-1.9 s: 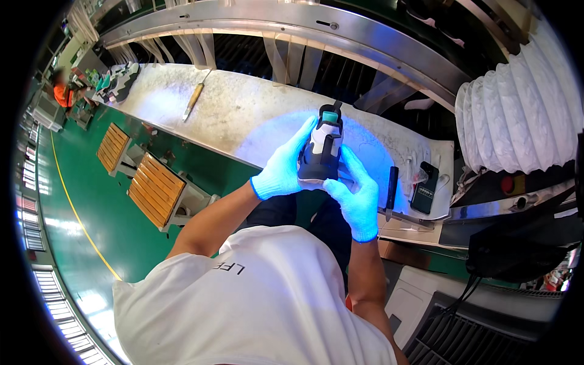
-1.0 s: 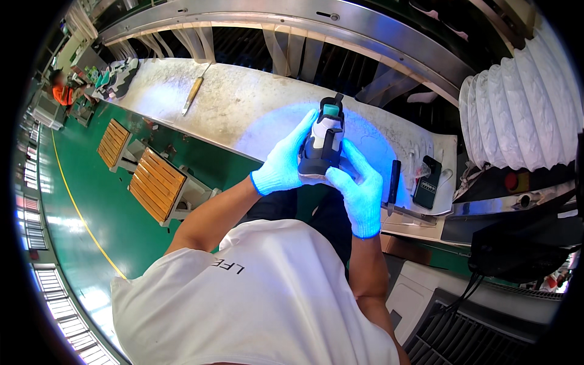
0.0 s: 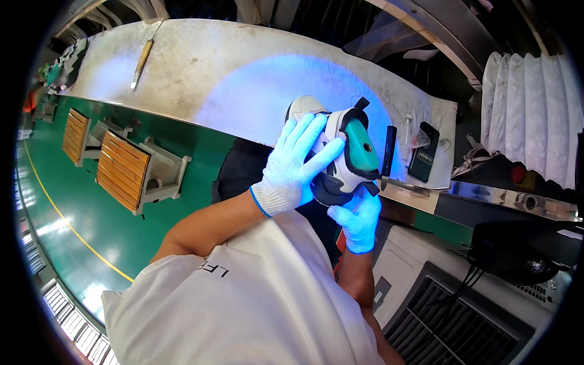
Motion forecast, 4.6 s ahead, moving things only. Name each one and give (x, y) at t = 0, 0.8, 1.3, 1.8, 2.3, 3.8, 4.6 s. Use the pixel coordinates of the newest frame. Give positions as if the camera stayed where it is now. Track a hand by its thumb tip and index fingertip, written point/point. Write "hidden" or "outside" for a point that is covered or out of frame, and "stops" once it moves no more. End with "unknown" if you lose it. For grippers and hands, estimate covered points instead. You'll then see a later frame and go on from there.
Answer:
white and black sneaker with pink tread on a green last: (336, 153) (344, 126) (246, 139) (239, 138) (247, 139) (265, 109) (316, 120)
left hand: (331, 171)/(344, 136) (301, 165)/(315, 95) (254, 176)/(247, 131) (253, 172)/(241, 136) (258, 168)/(244, 131) (272, 137)/(247, 63) (297, 151)/(288, 68)
right hand: (329, 211)/(350, 163) (336, 166)/(357, 126) (289, 126)/(281, 78) (278, 103)/(266, 76) (295, 103)/(273, 85) (291, 139)/(301, 90) (323, 159)/(350, 113)

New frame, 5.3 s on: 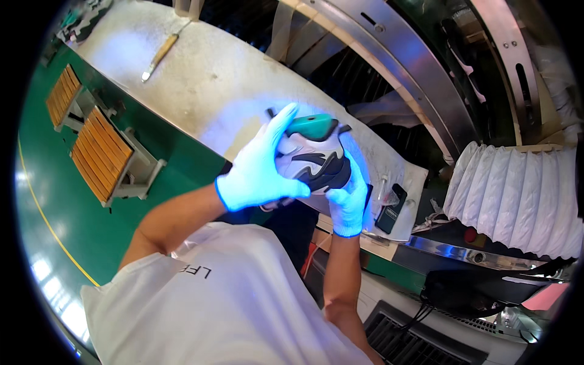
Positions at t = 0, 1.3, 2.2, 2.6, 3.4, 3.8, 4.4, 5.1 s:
white and black sneaker with pink tread on a green last: (310, 157) (225, 154) (316, 156) (274, 162) (278, 162) (315, 162) (344, 168) (344, 169)
left hand: (302, 190)/(289, 110) (231, 172)/(185, 129) (295, 149)/(306, 86) (268, 194)/(261, 131) (274, 194)/(266, 131) (314, 196)/(316, 133) (334, 197)/(346, 141) (331, 206)/(346, 144)
right hand: (325, 192)/(340, 149) (268, 129)/(253, 124) (313, 201)/(347, 151) (242, 203)/(301, 169) (252, 206)/(303, 158) (288, 200)/(331, 154) (321, 196)/(361, 164) (322, 202)/(360, 166)

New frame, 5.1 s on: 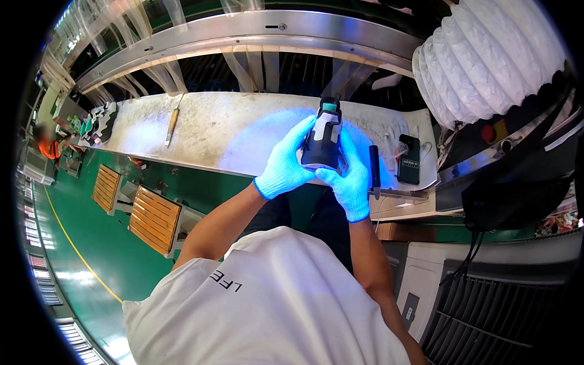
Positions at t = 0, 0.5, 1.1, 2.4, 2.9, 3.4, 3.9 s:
white and black sneaker with pink tread on a green last: (323, 137) (325, 135) (323, 135) (327, 116) (326, 118) (345, 156) (350, 176)
left hand: (329, 172)/(313, 117) (329, 175)/(311, 116) (323, 171)/(308, 117) (332, 164)/(317, 111) (333, 157)/(316, 105) (343, 191)/(340, 147) (346, 210)/(356, 182)
right hand: (315, 169)/(340, 131) (314, 170)/(339, 129) (307, 174)/(334, 132) (333, 157)/(347, 129) (324, 150)/(339, 120) (369, 198)/(364, 160) (376, 215)/(364, 186)

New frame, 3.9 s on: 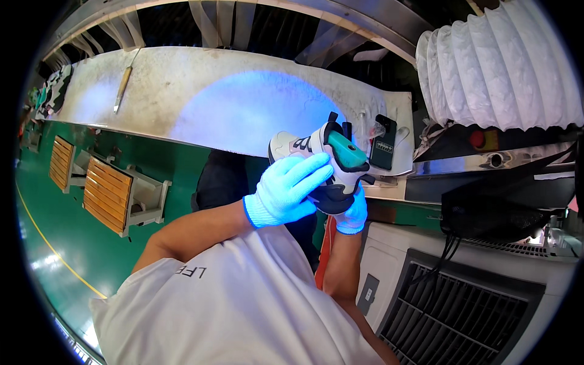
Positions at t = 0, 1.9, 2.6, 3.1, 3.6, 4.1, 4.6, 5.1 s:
white and black sneaker with pink tread on a green last: (327, 164) (330, 164) (202, 95) (105, 88) (98, 96) stops
white sneaker upper on a green last: (370, 55) (370, 55) (370, 55) (370, 55) (370, 55) (347, 61) (311, 73) (274, 110)
left hand: (313, 195)/(329, 167) (299, 158)/(324, 130) (204, 112)/(200, 99) (104, 99)/(90, 92) (273, 123)/(286, 103) (348, 51)/(347, 31) (279, 102)/(288, 67) (268, 143)/(250, 104)
right hand: (345, 202)/(333, 165) (355, 161)/(339, 149) (275, 134)/(286, 100) (296, 143)/(305, 121) (336, 134)/(339, 124) (336, 124)/(340, 118) (333, 121)/(344, 113) (307, 93)/(307, 88)

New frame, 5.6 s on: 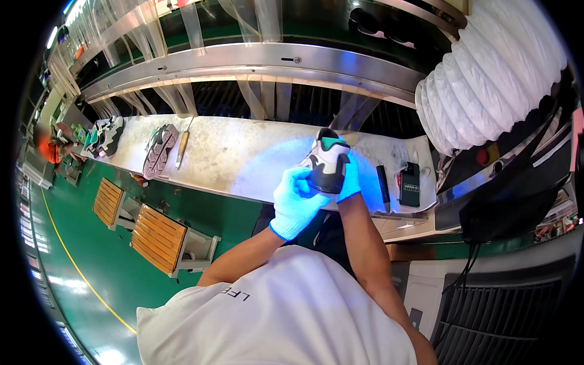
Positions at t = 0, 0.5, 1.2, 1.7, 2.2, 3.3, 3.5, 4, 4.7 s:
white sneaker upper on a green last: (326, 162) (321, 154) (279, 164) (286, 165) (278, 161) (279, 159) (277, 170) (311, 153) (320, 177)
black and pink shoe sole: (367, 26) (367, 26) (372, 25) (309, 29) hidden hidden hidden hidden hidden
black and pink shoe sole: (400, 35) (400, 35) (400, 35) (400, 35) (400, 35) (327, 179) (327, 181) (348, 205) (329, 210)
left hand: (332, 193)/(311, 172) (323, 200)/(297, 162) (331, 194)/(331, 162) (317, 215)/(320, 203) (298, 212)/(309, 204) (285, 201)/(268, 169) (274, 220)/(274, 200) (309, 169)/(305, 144) (322, 220)/(313, 207)
right hand: (340, 143)/(325, 141) (340, 131)/(326, 132) (379, 39)/(382, 33) (317, 35)/(319, 31) (299, 23)/(314, 1) (322, 227)/(328, 215) (324, 225)/(334, 206) (351, 212)/(360, 197) (331, 214)/(339, 200)

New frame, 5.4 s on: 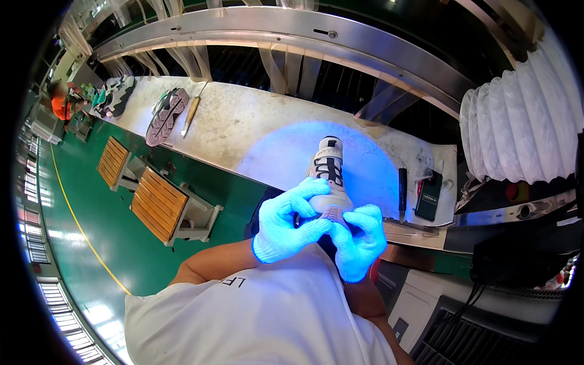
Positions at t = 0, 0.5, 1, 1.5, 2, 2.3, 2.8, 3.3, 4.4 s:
white sneaker upper on a green last: (329, 175) (331, 176) (328, 176) (337, 167) (332, 163) (326, 163) (318, 159) (315, 159) (313, 150)
black and pink shoe sole: (332, 215) (341, 213) (339, 222) (352, 202) (342, 194) (334, 196) (327, 191) (318, 192) (321, 175)
left hand: (329, 225)/(309, 216) (328, 223)/(310, 199) (307, 212)/(315, 199) (311, 209)/(320, 180) (303, 197)/(310, 171) (302, 196)/(301, 168) (292, 185)/(291, 157) (285, 189)/(290, 156) (285, 166)/(289, 143)
right hand: (328, 222)/(344, 216) (327, 219)/(353, 204) (295, 226)/(336, 190) (302, 200)/(340, 173) (287, 194)/(323, 174) (278, 196)/(321, 170) (281, 196)/(314, 173) (274, 196)/(307, 175) (282, 187)/(308, 177)

